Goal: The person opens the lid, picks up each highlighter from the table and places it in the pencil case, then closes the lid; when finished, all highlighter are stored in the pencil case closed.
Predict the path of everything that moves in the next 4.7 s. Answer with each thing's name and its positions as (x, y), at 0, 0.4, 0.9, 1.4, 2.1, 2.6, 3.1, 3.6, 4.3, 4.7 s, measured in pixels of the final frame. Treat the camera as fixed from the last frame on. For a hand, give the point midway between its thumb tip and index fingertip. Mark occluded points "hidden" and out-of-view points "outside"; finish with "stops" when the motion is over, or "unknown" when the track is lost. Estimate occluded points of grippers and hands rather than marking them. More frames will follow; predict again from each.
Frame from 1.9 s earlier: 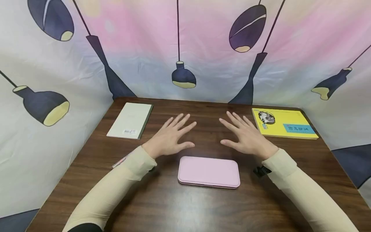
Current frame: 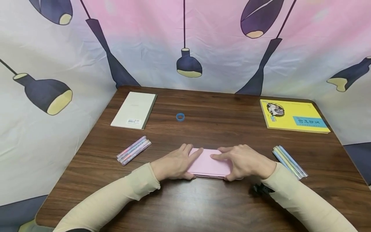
pink pencil case: (210, 163) (212, 165) (214, 159) (214, 155) stops
left hand: (195, 164) (194, 164) (184, 155) (188, 158) (187, 159) unknown
right hand: (214, 168) (215, 167) (219, 139) (217, 128) (221, 131) (255, 146) (281, 164) (281, 166) (278, 167) (277, 168)

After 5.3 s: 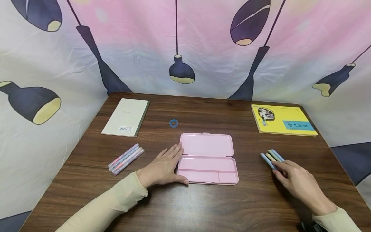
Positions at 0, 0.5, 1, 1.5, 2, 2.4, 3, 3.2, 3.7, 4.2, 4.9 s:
blue highlighter: (272, 166) (257, 158) (229, 152) (202, 158) (197, 161) stops
right hand: (269, 167) (254, 159) (224, 154) (199, 160) (192, 164) (191, 163) (192, 164) (192, 164) (212, 160) (257, 159) (280, 169)

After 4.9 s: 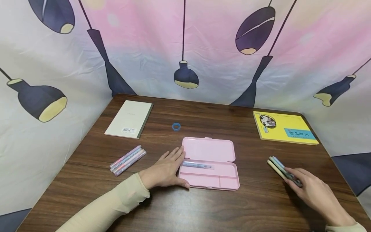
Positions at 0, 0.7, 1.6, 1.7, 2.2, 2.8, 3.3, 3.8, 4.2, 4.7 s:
yellow highlighter: (281, 175) (281, 175) (279, 175) (279, 174) (276, 173) (241, 161) (206, 164) (198, 168) stops
right hand: (281, 176) (278, 178) (276, 180) (276, 180) (274, 177) (239, 164) (207, 168) (196, 172) stops

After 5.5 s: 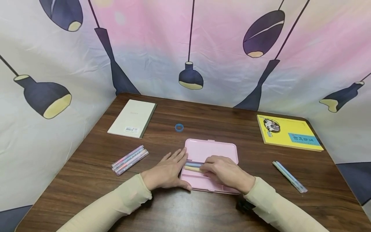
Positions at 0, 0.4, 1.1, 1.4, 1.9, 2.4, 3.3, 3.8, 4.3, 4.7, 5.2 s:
green highlighter: (288, 177) (288, 177) (288, 177) (288, 177) (287, 176) (285, 176) (284, 176) (271, 169) (228, 162) (204, 170) (198, 171)
right hand: (198, 173) (218, 169) (275, 167) (285, 174) (285, 178) (284, 180) (284, 182) (272, 174) (229, 167) (204, 173) (200, 173)

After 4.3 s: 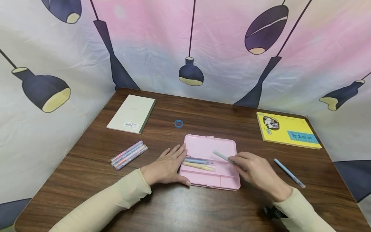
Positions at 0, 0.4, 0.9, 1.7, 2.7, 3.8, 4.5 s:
green highlighter: (227, 159) (203, 167) (197, 168) stops
right hand: (228, 164) (203, 170) (199, 170) (198, 170) (199, 169) (262, 158) (285, 170)

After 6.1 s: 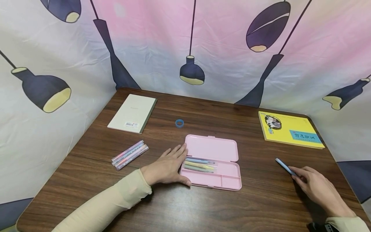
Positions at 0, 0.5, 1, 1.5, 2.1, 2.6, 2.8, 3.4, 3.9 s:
blue highlighter: (289, 171) (289, 170) (285, 166) (256, 156) (213, 158) (202, 161) stops
right hand: (288, 173) (288, 174) (284, 170) (254, 160) (213, 161) (201, 164) (199, 164) stops

